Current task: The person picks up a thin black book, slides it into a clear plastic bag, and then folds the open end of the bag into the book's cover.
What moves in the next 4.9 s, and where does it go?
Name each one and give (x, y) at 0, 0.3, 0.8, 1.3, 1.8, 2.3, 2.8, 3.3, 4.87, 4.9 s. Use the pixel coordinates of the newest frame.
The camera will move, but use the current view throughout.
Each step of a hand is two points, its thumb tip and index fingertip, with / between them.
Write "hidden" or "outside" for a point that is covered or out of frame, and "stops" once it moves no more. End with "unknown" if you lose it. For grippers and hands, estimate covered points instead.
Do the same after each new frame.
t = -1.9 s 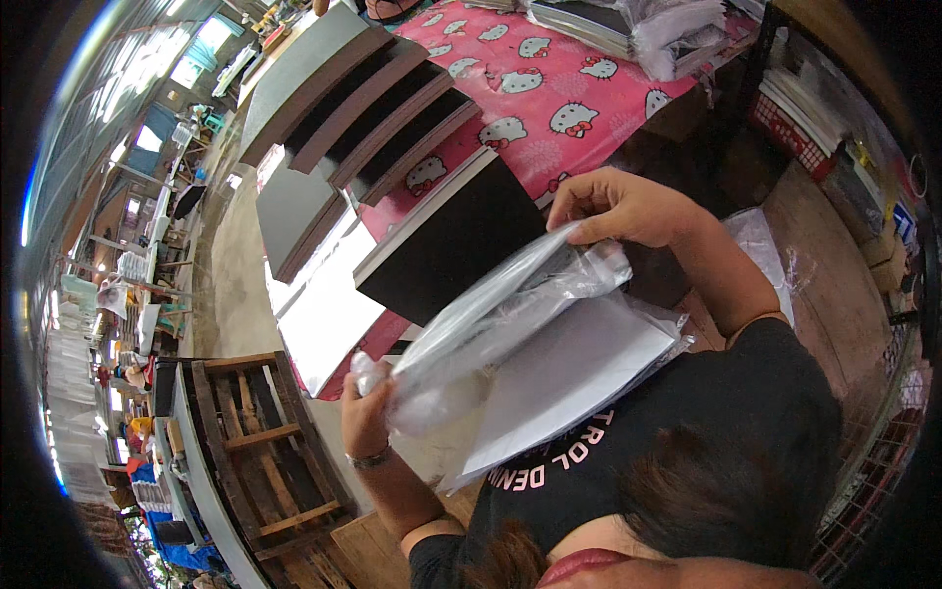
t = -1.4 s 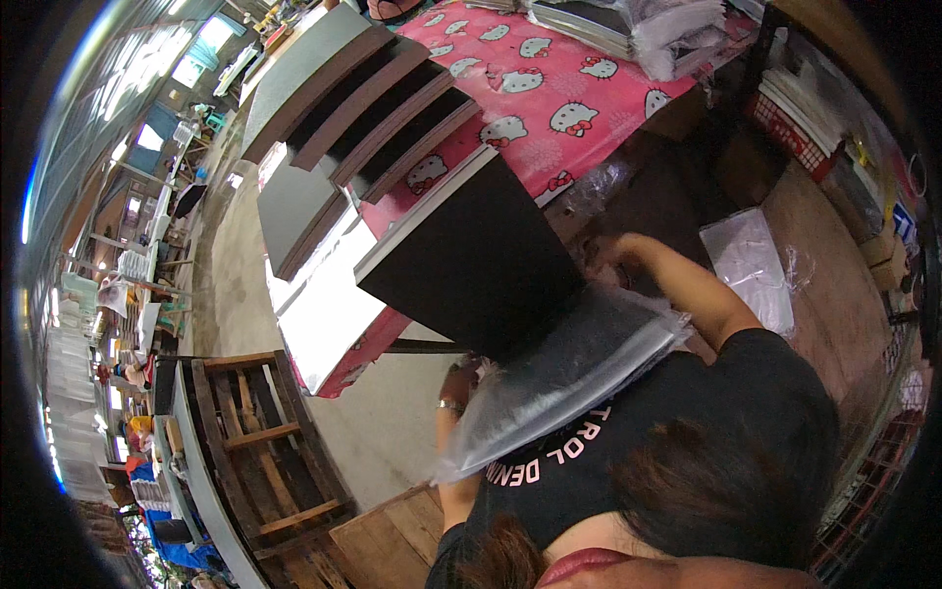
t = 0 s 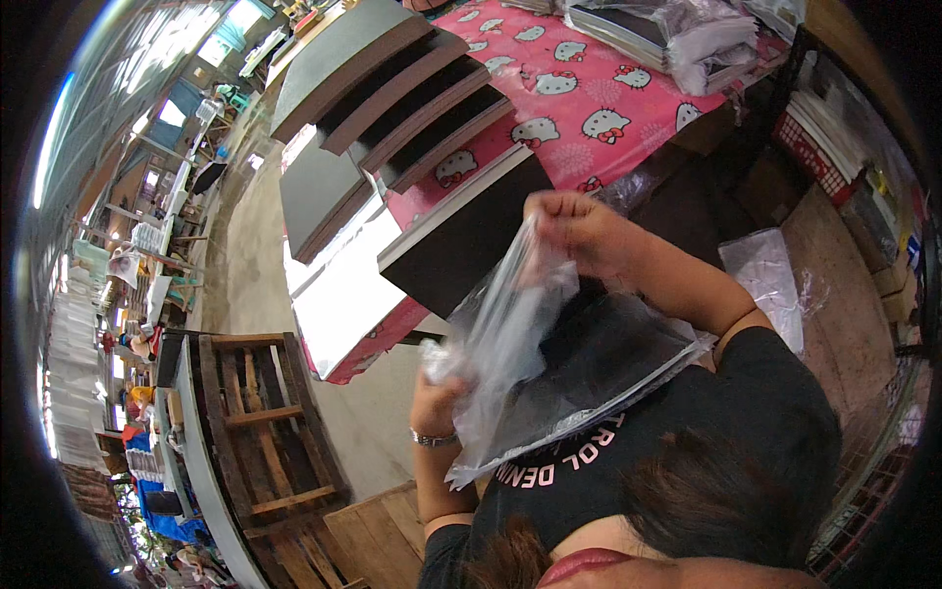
thin black-and-white board: (471, 250) (471, 250) (471, 250) (507, 269) (520, 330) (546, 344) (589, 372) stops
clear plastic bag: (503, 321) (500, 326) (535, 290) (480, 260) (523, 327) (546, 344) (589, 372) stops
clear plastic bag: hidden hidden hidden hidden hidden hidden (462, 312) (476, 301) (491, 270) (485, 269)
bunch of clear plastic bags: (442, 358) (432, 382) (468, 381) (430, 338) (454, 411) (444, 379) (428, 327) (430, 311) (404, 331) (398, 325)
left hand: (453, 373)/(449, 355) (469, 405)/(469, 377) (490, 399)/(493, 380) (395, 307)/(379, 279) (456, 357)/(460, 351) (465, 377)/(464, 370) (438, 314)/(422, 279) (443, 294)/(429, 292) (379, 308)/(375, 291) (380, 299)/(371, 282)
right hand: (543, 217)/(537, 244) (553, 255)/(547, 258) (555, 196)/(547, 190) (566, 194)/(534, 165) (612, 266)/(598, 263) (601, 264)/(604, 262) (464, 284)/(429, 226) (453, 258)/(463, 253) (554, 196)/(522, 160) (548, 191)/(521, 152)

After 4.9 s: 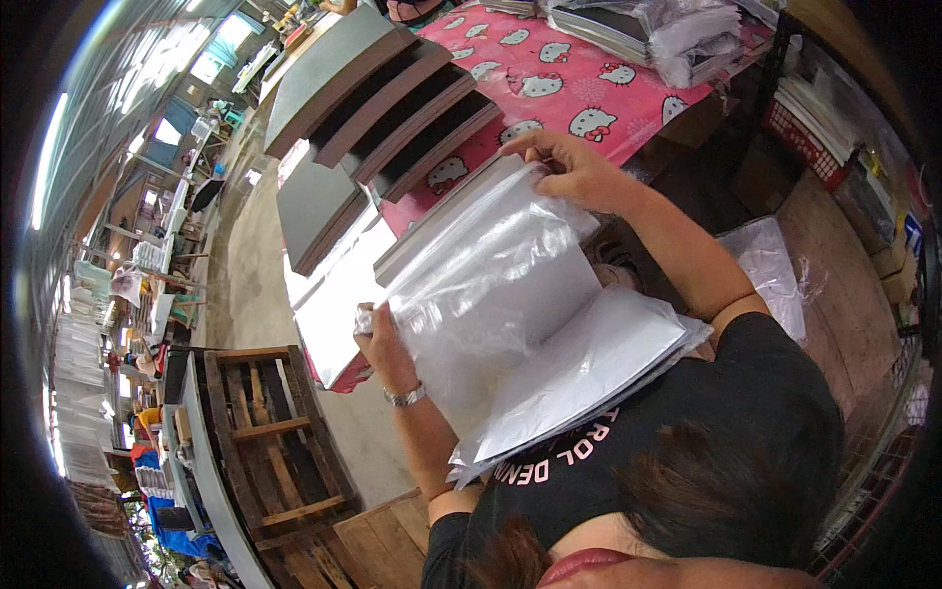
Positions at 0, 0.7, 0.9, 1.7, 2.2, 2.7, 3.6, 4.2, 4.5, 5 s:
thin black-and-white board: (497, 262) (531, 331) (546, 338) (582, 371) stops
thin black-and-white board: hidden (492, 263) (492, 263) (492, 263) (492, 263) (492, 263) (492, 263) (512, 300) (529, 328) (568, 369)
clear plastic bag: (478, 272) (531, 332) (545, 342) (580, 372) stops
clear plastic bag: hidden hidden hidden (460, 326) (476, 319) (456, 351) (466, 321) (532, 292) (529, 331) (568, 369)
bunch of clear plastic bags: (397, 331) (466, 415) (461, 405) (423, 327) (429, 311) (401, 413) (427, 375) (411, 393) (418, 432) (452, 373)
left hand: (379, 306)/(370, 291) (468, 367)/(471, 360) (484, 375)/(483, 370) (436, 323)/(415, 289) (438, 304)/(430, 288) (428, 392)/(425, 373) (370, 343)/(372, 323) (407, 382)/(409, 377) (474, 362)/(480, 357) (458, 375)/(457, 332)
right hand: (536, 192)/(508, 155) (608, 280)/(597, 277) (619, 287)/(614, 289) (459, 287)/(433, 260) (441, 266)/(444, 272) (535, 302)/(546, 305) (543, 206)/(518, 193) (598, 246)/(580, 237) (613, 278)/(602, 277) (534, 269)/(519, 251)

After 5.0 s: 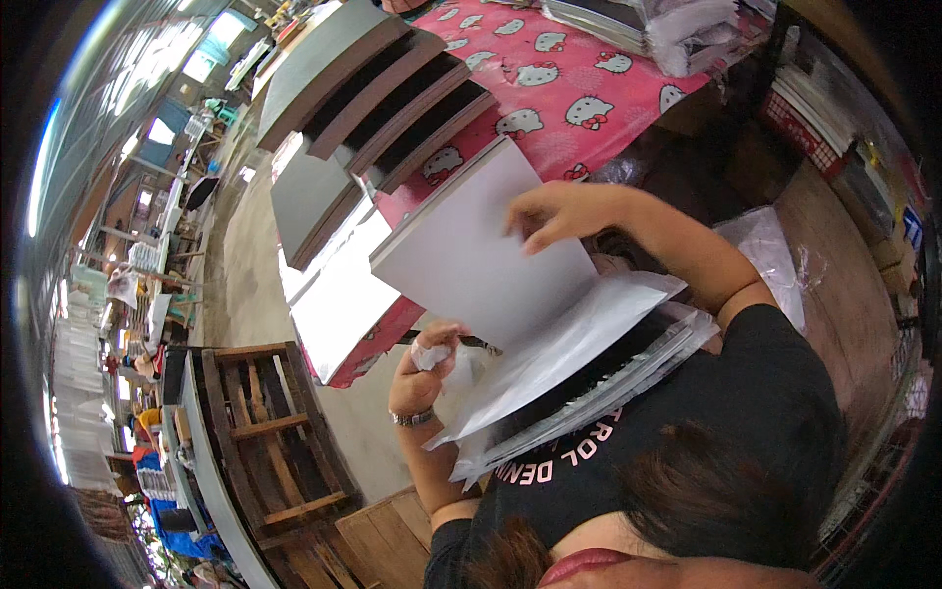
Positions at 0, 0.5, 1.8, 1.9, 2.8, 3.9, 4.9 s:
thin black-and-white board: (489, 253) (489, 253) (489, 253) (489, 253) (489, 253) (528, 299) (548, 346)
clear plastic bag: hidden (454, 309) (476, 315) (510, 275) (474, 267) (540, 316) (547, 346)
bunch of clear plastic bags: (449, 365) (426, 307) (421, 361) hidden hidden hidden hidden
left hand: (455, 368)/(453, 324) (437, 295)/(416, 263) (405, 352)/(416, 336) (448, 364)/(451, 344) (369, 355)/(366, 317) (447, 355)/(454, 344) (491, 363)/(495, 358)
right hand: (530, 258)/(515, 240) (455, 281)/(438, 244) (522, 240)/(510, 239) (541, 161)/(532, 184) (544, 181)/(516, 160) (602, 262)/(585, 255) (606, 284)/(589, 273)

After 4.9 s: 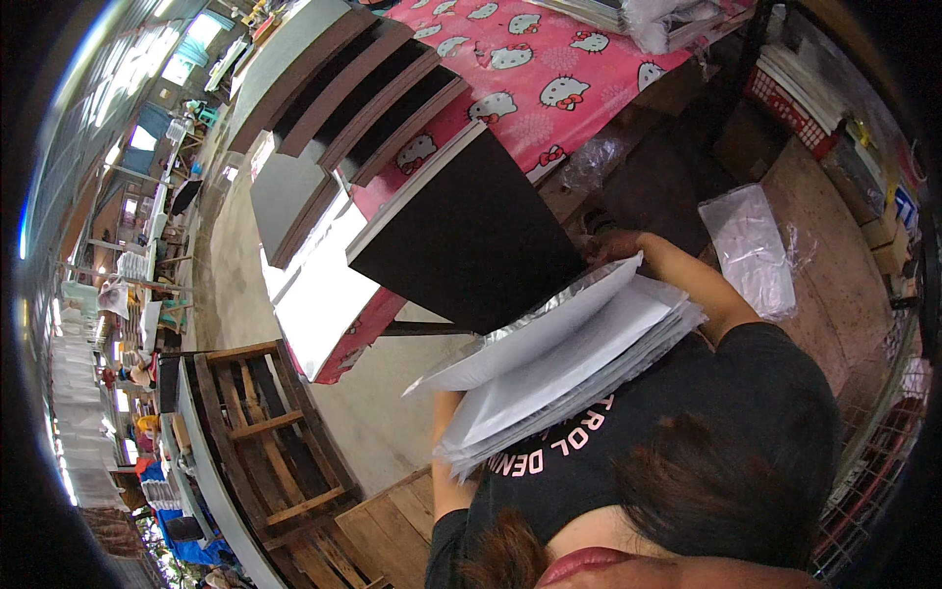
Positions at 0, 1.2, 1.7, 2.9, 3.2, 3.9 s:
thin black-and-white board: (533, 331) (568, 344) stops
thin black-and-white board: (471, 239) (471, 239) (471, 239) (471, 239) (471, 239) (475, 260)
clear plastic bag: (533, 331) (568, 347) stops
clear plastic bag: hidden (426, 283) (439, 285) (500, 255) (454, 287) (453, 240)
left hand: (478, 350)/(481, 345) (409, 326)/(366, 265) (423, 273)/(368, 247) (473, 366)/(470, 332) (357, 358)/(365, 333) (361, 321)/(358, 303)
right hand: (591, 266)/(574, 255) (444, 267)/(413, 223) (439, 250)/(443, 241) (540, 144)/(518, 140) (537, 252)/(536, 245) (534, 179)/(517, 165)

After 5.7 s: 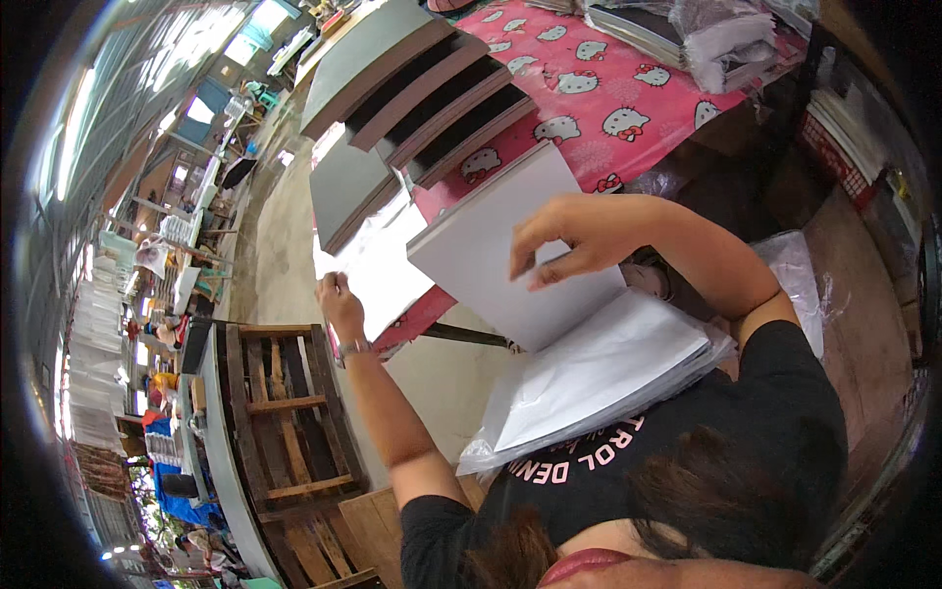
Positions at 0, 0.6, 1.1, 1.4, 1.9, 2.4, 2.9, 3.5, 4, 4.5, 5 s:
thin black-and-white board: (515, 258) (515, 258) (515, 258) (515, 258) (515, 258) (515, 258) (515, 258) (515, 258) (515, 258) (548, 271) (581, 363)
clear plastic bag: (368, 265) (391, 308) (517, 276) (542, 261) (519, 257) (513, 280) (547, 280) (524, 295) (540, 230) (571, 278) (582, 363)
left hand: (344, 274)/(342, 276) (450, 317)/(434, 299) (445, 307)/(452, 273) (474, 256)/(470, 234) (460, 240)/(437, 213) (448, 286)/(453, 277) (483, 360)/(497, 347) (437, 372)/(448, 356) (411, 309)/(410, 293) (424, 345)/(428, 353) (515, 389)/(520, 386)
right hand: (537, 294)/(523, 278) (466, 334)/(400, 296) (538, 249)/(565, 247) (538, 234)/(546, 234) (525, 209)/(515, 204) (525, 269)/(526, 278) (586, 226)/(568, 241) (587, 256)/(579, 251) (577, 179)/(550, 148) (623, 230)/(603, 218) (638, 284)/(629, 283)

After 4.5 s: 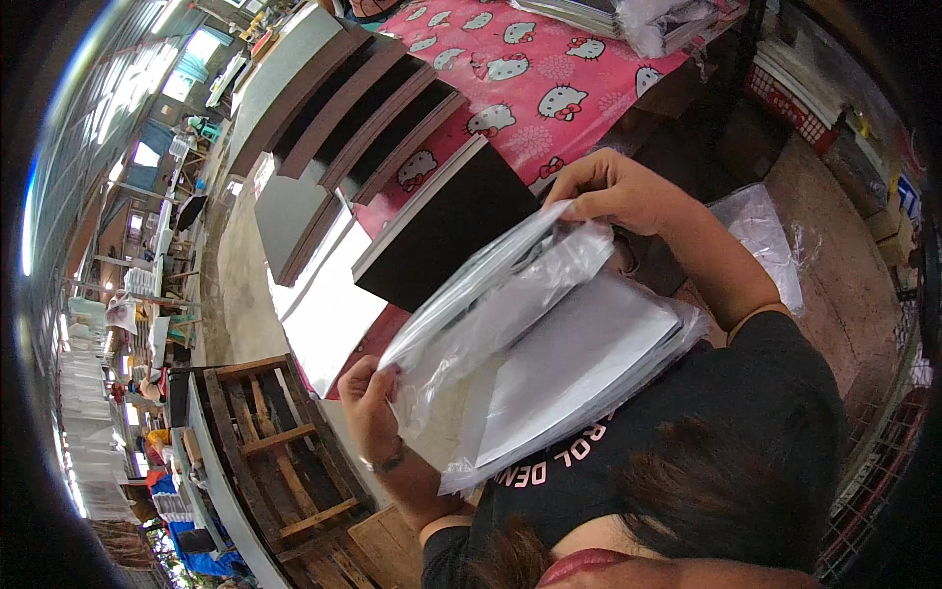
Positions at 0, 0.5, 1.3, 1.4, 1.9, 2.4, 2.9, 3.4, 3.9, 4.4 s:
thin black-and-white board: (478, 292) (553, 354) (573, 361) stops
clear plastic bag: (497, 302) (553, 354) (573, 361) stops
bunch of clear plastic bags: hidden hidden (326, 310) (329, 313) (312, 325) (446, 329) (450, 294) (451, 297) (468, 294) (473, 352)
left hand: (388, 369)/(393, 376) (495, 387)/(499, 383) (350, 332)/(347, 330) (322, 330)/(327, 330) (234, 362)/(240, 361) (379, 357)/(374, 360) (398, 282)/(392, 269) (409, 269)/(402, 264) (382, 288)/(400, 286) (455, 429)/(460, 390)
right hand: (567, 219)/(544, 210) (599, 263)/(591, 263) (591, 239)/(588, 232) (549, 203)/(543, 194) (414, 331)/(356, 297) (474, 280)/(468, 267) (498, 244)/(479, 223) (439, 247)/(448, 241) (450, 292)/(458, 294) (530, 262)/(528, 266)

